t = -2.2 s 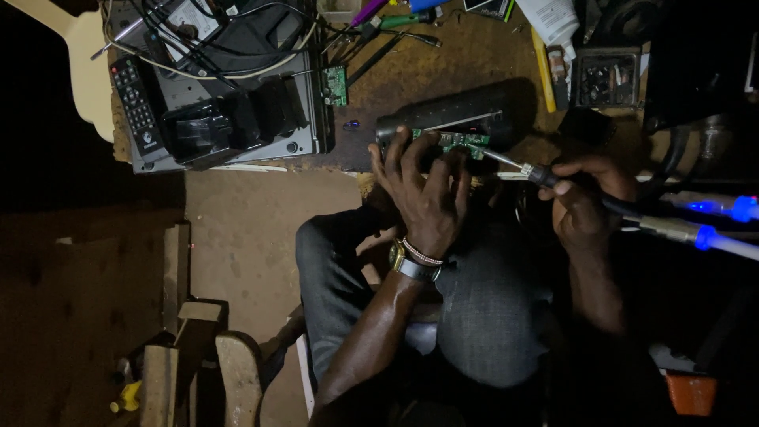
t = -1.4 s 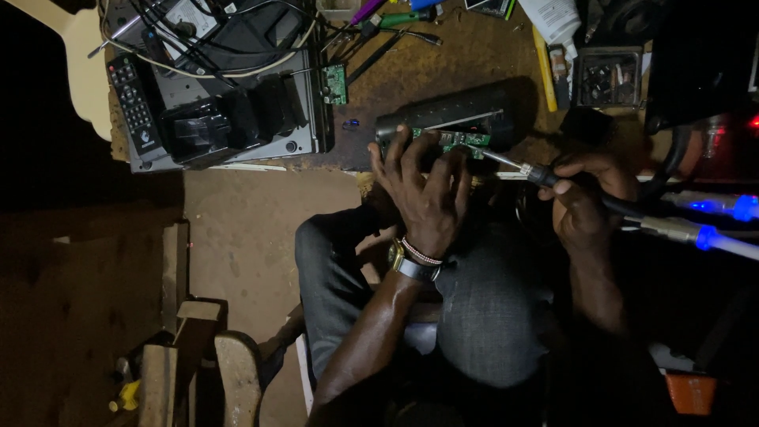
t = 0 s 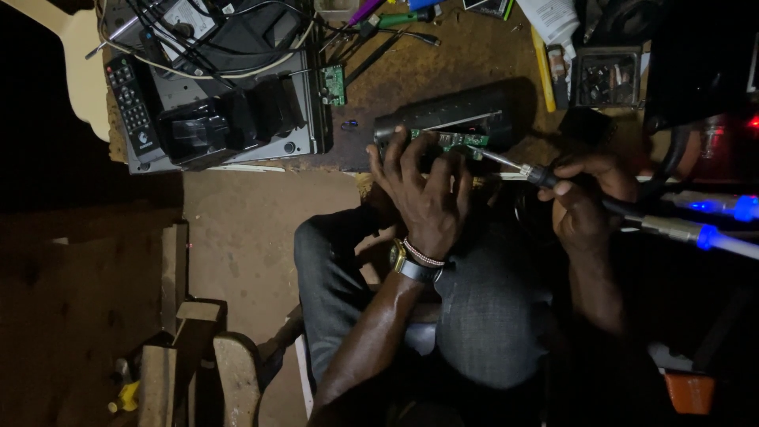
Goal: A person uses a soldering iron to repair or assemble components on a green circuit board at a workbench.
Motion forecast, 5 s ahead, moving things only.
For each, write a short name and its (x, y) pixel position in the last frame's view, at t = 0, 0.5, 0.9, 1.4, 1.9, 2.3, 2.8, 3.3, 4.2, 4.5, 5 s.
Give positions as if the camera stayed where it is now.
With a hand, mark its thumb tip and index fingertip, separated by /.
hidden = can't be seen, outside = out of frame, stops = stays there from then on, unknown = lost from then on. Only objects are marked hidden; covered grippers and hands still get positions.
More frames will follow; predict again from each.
soldering iron with black handle: (541, 177) (542, 177) (540, 177) (540, 176) (542, 177) (540, 171) (546, 168) (552, 164) (544, 159) stops
green circuit board: (452, 141) (452, 142) (453, 142) (451, 140) (452, 140) (451, 141) (451, 138) (454, 130) (462, 115) (463, 119) (458, 120)
left hand: (463, 165)/(452, 162) (461, 163)/(452, 164) (462, 165)/(453, 164) (461, 165)/(451, 163) (461, 163)/(451, 164) (460, 162)/(452, 161) (455, 158)/(442, 135) (440, 151)/(433, 110) (455, 135)/(444, 106) (458, 139)/(443, 110) (465, 141)/(459, 128)
right hand: (560, 179)/(562, 173) (561, 179)/(563, 173) (559, 181)/(563, 173) (559, 179)/(562, 173) (560, 182)/(566, 173) (559, 179)/(565, 167) (570, 177)/(571, 165) (573, 176)/(576, 161) (563, 173)/(568, 157) (559, 172)/(564, 158) (559, 174)/(561, 160)

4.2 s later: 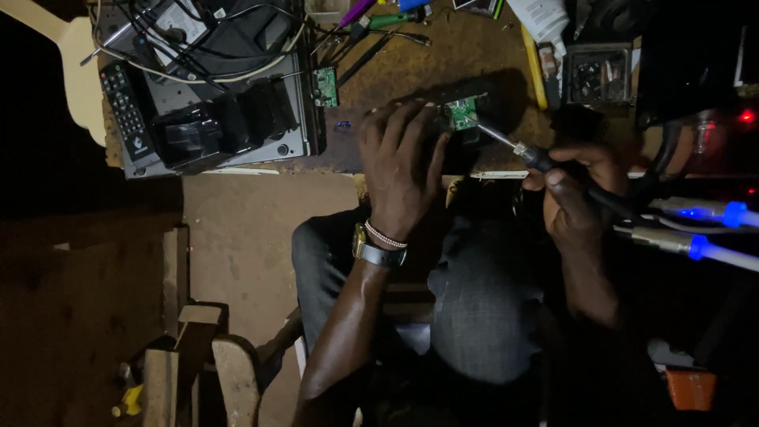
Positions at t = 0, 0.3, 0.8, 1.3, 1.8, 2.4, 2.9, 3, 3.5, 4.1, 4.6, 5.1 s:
left hand: (445, 136)/(433, 106) (449, 139)/(433, 111) (456, 141)/(449, 128) (448, 145)/(451, 129) (459, 151)/(453, 129) (455, 154)/(453, 132) (456, 149)/(451, 136) stops
right hand: (554, 172)/(559, 155) (550, 170)/(556, 156) (550, 172)/(552, 158) (550, 173)/(554, 157) (546, 174)/(552, 161) (542, 172)/(549, 162) stops

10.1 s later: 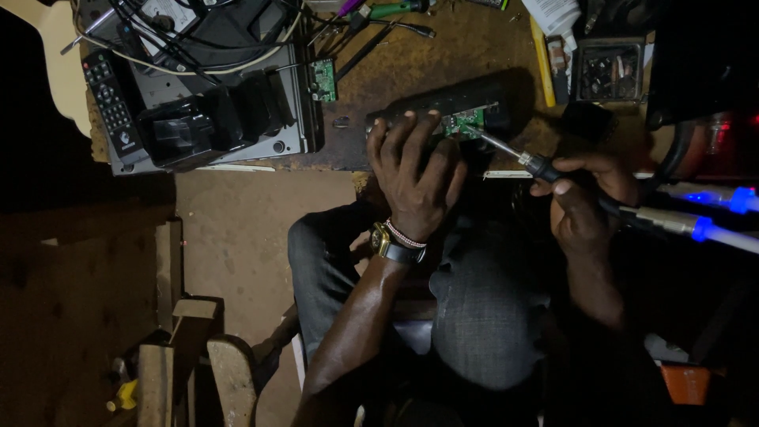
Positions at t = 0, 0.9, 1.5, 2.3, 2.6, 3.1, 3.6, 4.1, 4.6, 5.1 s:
soldering iron with black handle: (538, 167) (542, 165) (542, 165) (547, 158) (548, 153) stops
right hand: (562, 181)/(562, 166) (567, 178)/(567, 163) (563, 178)/(565, 162) (568, 177)/(571, 157) (567, 174)/(573, 149) stops

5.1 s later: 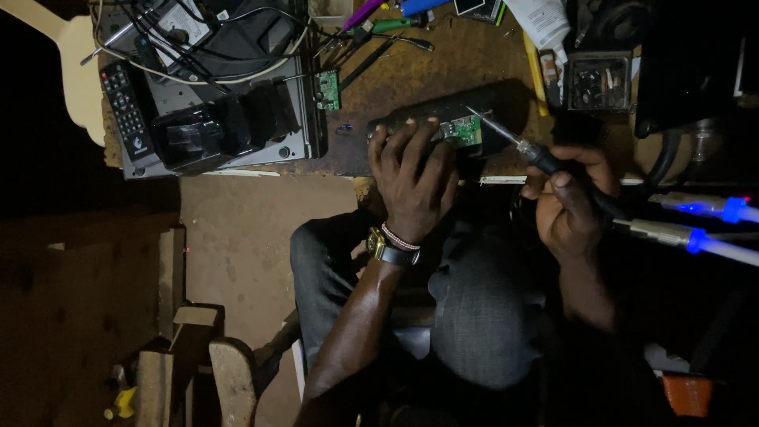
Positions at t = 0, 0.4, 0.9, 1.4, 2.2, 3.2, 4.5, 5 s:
left hand: (450, 152)/(450, 145) (452, 150)/(450, 144) (452, 151)/(448, 148) (448, 157)/(437, 151) (424, 161)/(420, 150) (394, 152)/(381, 116) (383, 156)/(369, 127) (391, 155)/(377, 123)

